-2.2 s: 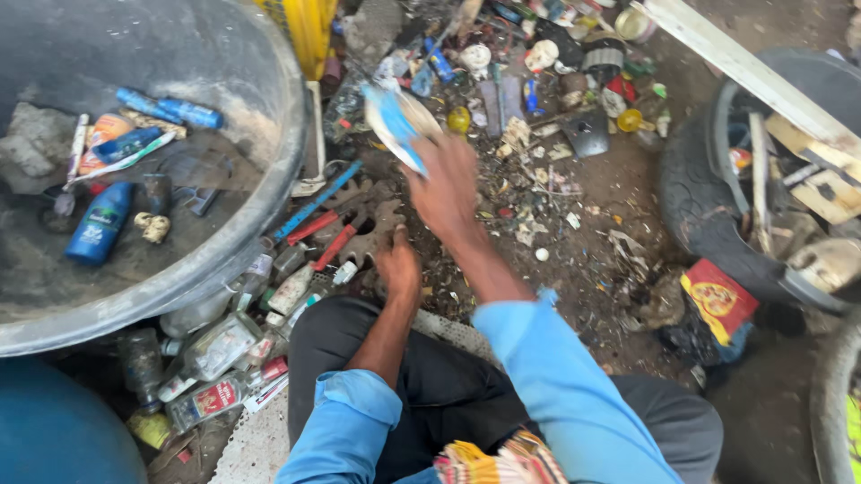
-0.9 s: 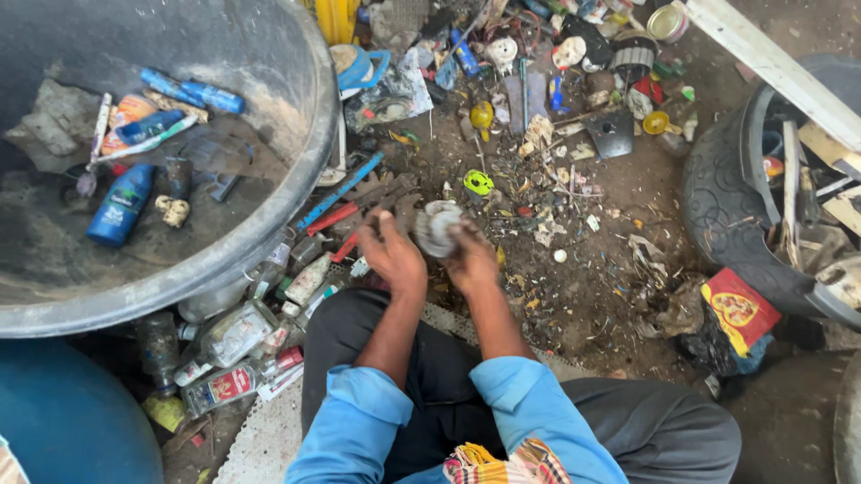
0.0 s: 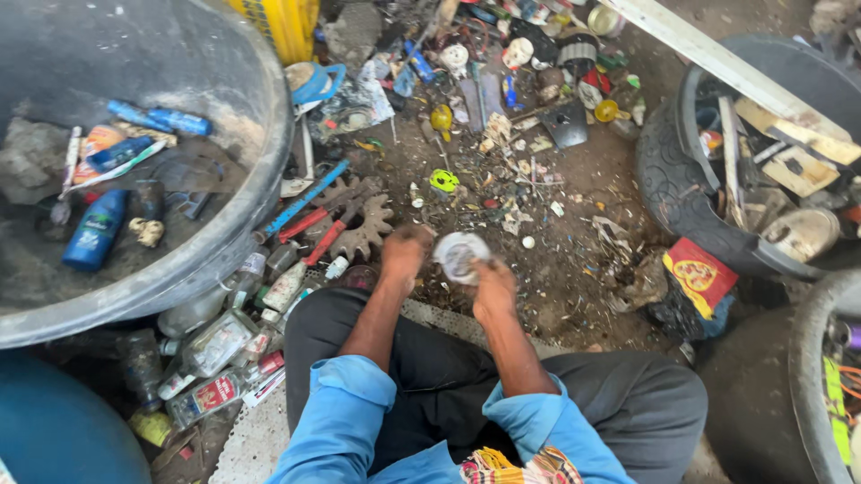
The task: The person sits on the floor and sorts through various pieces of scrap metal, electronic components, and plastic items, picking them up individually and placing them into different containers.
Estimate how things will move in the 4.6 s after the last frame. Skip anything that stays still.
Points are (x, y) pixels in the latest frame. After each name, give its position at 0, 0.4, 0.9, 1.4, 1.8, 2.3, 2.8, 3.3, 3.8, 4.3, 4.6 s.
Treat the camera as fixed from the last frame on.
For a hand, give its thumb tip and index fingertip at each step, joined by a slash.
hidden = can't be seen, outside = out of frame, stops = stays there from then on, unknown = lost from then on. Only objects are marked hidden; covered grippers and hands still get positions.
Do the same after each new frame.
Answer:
neon green round plastic piece: (444, 180) (444, 180) (444, 180) (446, 178) (388, 238) (463, 256) (143, 419) hidden hidden hidden hidden
small white plastic scrap: hidden hidden (384, 225) (368, 222) (336, 223) (446, 244) hidden hidden hidden hidden hidden
left hand: (426, 234)/(428, 230) (368, 224)/(370, 221) (370, 212)/(362, 213) (374, 218)/(369, 216) (346, 218)/(330, 212) (435, 226)/(443, 229) (371, 213)/(379, 214) (394, 213)/(402, 218) (405, 218)/(412, 229) (411, 224)/(413, 234) (411, 225)/(413, 231)
right hand: (473, 255)/(471, 251) (384, 207)/(388, 188) (405, 202)/(412, 196) (434, 188)/(447, 178) (384, 239)/(395, 214) (474, 245)/(466, 243) (381, 280)/(371, 260) (522, 243)/(530, 233) (481, 219)/(479, 219) (501, 234)/(515, 223) (469, 252)/(471, 241)

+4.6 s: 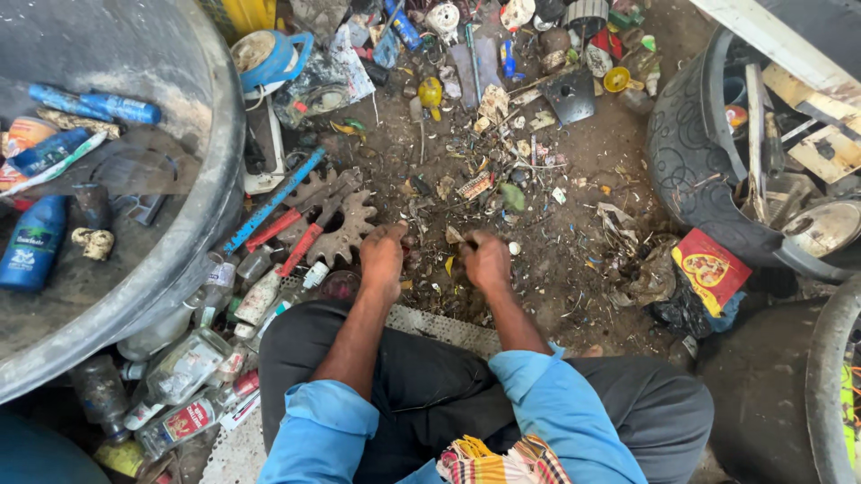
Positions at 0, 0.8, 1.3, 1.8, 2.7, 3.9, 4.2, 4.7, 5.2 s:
bunch of dirty blister packs and wrappers: (453, 235) (385, 214) (387, 211) (384, 210) (414, 217) (459, 252) (443, 260) (424, 246) (400, 249)
left hand: (402, 221)/(405, 227) (385, 217)/(387, 222) (386, 215)/(387, 219) (374, 216)/(379, 212) (408, 228)/(411, 229) (428, 220)/(441, 235) (421, 217)/(437, 234) (402, 213)/(401, 218) (412, 218)/(417, 230)
right hand: (466, 245)/(469, 233) (423, 189)/(437, 184) (430, 204)/(423, 185) (451, 219)/(444, 206) (495, 274)/(504, 280) (457, 263)/(458, 252) (434, 280)/(443, 270) (428, 262)/(430, 248) (403, 262)/(404, 252)

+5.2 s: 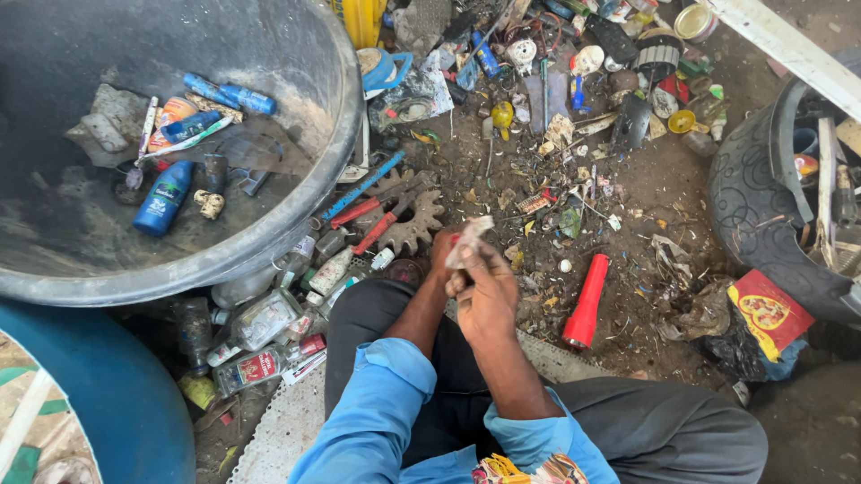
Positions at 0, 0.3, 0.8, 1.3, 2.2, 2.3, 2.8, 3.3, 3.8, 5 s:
red flashlight body: (588, 296) (588, 296) (588, 296) (588, 296) (588, 296) (588, 296) (588, 296) (561, 267) (483, 259) (464, 243)
red flashlight head cap: (577, 337) (577, 337) (577, 337) (577, 337) (577, 337) (577, 337) (577, 337) (548, 234) (511, 305) (515, 271)
small white bottle cap: (565, 265) (565, 265) hidden hidden (593, 240) (636, 235) hidden hidden hidden hidden
small dark flat scrap: hidden hidden (524, 272) (586, 262) hidden hidden hidden hidden hidden hidden
left hand: (474, 221)/(476, 234) (469, 217)/(473, 229) (463, 217)/(472, 231) (468, 216)/(476, 231) (468, 217)/(475, 231) (470, 215)/(477, 229) (471, 219)/(476, 233) (504, 244)/(498, 236) (476, 219)/(461, 196) (438, 198)/(441, 205)
right hand: (469, 252)/(471, 244) (341, 340)/(331, 349) (580, 256)/(540, 244) (614, 251)/(610, 254) (601, 236)/(594, 234) (652, 237)/(640, 234) (688, 270)/(673, 263) (555, 287)/(569, 265) (498, 324)/(494, 306) (507, 281)/(517, 256)

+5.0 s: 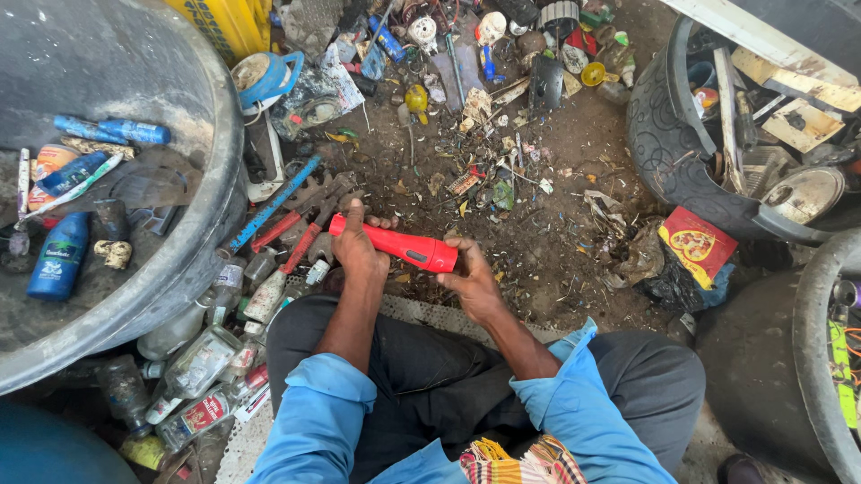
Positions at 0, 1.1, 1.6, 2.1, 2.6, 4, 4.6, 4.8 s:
red flashlight body: (390, 242) (389, 242) (388, 242) (388, 240) (386, 240) (383, 227) (345, 220) (327, 206)
red flashlight head cap: (448, 258) (448, 263) (448, 264) (449, 259) (449, 262) (475, 232) (494, 245) (494, 245)
left hand: (355, 202)/(361, 208) (355, 200)/(357, 202) (355, 200)/(356, 204) (352, 199)/(358, 205) (353, 198)/(354, 199) (400, 205)/(383, 188) (300, 197)/(317, 201) (295, 199)/(307, 201)
right hand: (442, 270)/(449, 243) (455, 263)/(445, 249) (460, 255)/(453, 243) (453, 263)/(455, 239) (459, 251)/(446, 250) (471, 251)/(490, 227) (413, 243)/(411, 226) (412, 244)/(413, 233)

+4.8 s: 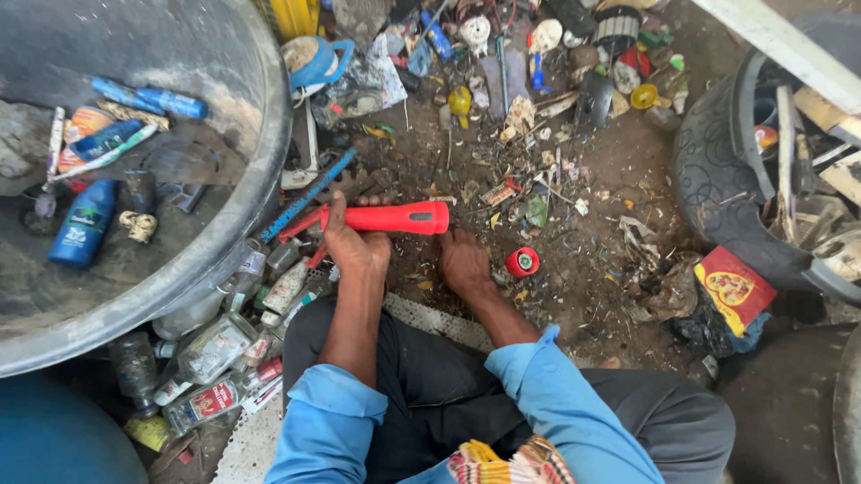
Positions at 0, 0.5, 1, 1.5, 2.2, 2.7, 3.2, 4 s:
red flashlight body: (386, 218) (373, 212) (371, 218) (384, 230) (407, 231) (378, 221) (361, 198) (511, 257)
red flashlight head cap: (523, 262) (523, 262) (523, 262) (523, 262) (523, 262) (502, 247) (406, 226) hidden
yellow and black batteries: hidden hidden (436, 249) (504, 289) (723, 342) hidden hidden hidden
left hand: (338, 196)/(349, 199) (335, 195)/(339, 198) (337, 194)/(335, 198) (354, 194)/(351, 195) (360, 191)/(362, 190) (319, 195)/(330, 196) (282, 198)/(310, 191) (504, 310)/(517, 243)
right hand: (444, 250)/(446, 240) (440, 205)/(444, 194) (435, 252)/(436, 240) (520, 270)/(513, 263) (823, 386)/(800, 355) (489, 252)/(507, 235) (402, 240)/(418, 208) (529, 230)/(513, 226)

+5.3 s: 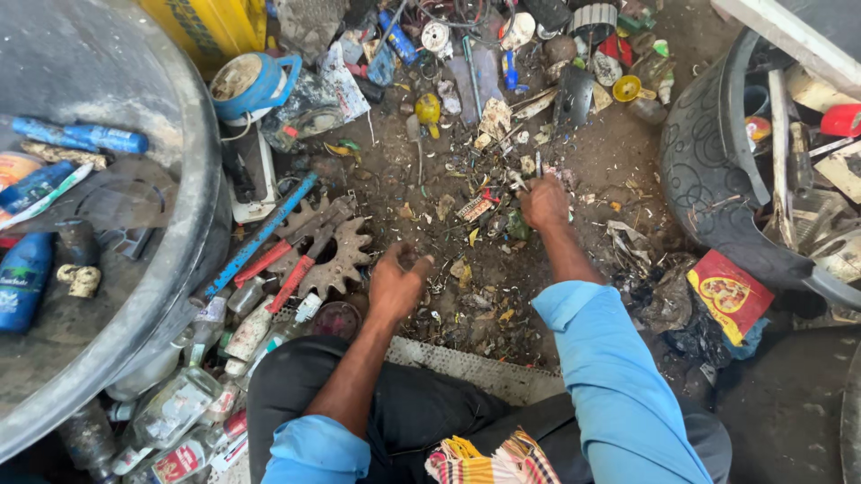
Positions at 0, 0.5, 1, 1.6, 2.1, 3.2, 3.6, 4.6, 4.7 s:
thin pale metal scrap: (519, 184) (573, 273) hidden hidden hidden hidden hidden hidden hidden
dark grey cable: hidden hidden hidden hidden (457, 4) (513, 170) (456, 307) (463, 298) (440, 301)
yellow plastic bulb-shaped piece: (428, 109) (428, 109) (428, 109) (428, 109) hidden (529, 236) (542, 257) stops
left hand: (428, 259)/(408, 245) (417, 260)/(405, 248) (426, 268)/(409, 251) (433, 262)/(416, 247) (431, 271)/(422, 256) (432, 255)/(426, 254) (421, 250)/(429, 256) (447, 307)/(451, 287) (441, 301)/(446, 282)
right hand: (519, 197)/(528, 193) (572, 274)/(573, 266) (612, 290)/(595, 288) (398, 174)/(403, 139) (454, 161)/(455, 148) (530, 199)/(520, 186) (485, 423)/(471, 406) (506, 195)/(518, 171) (482, 244)/(475, 230)

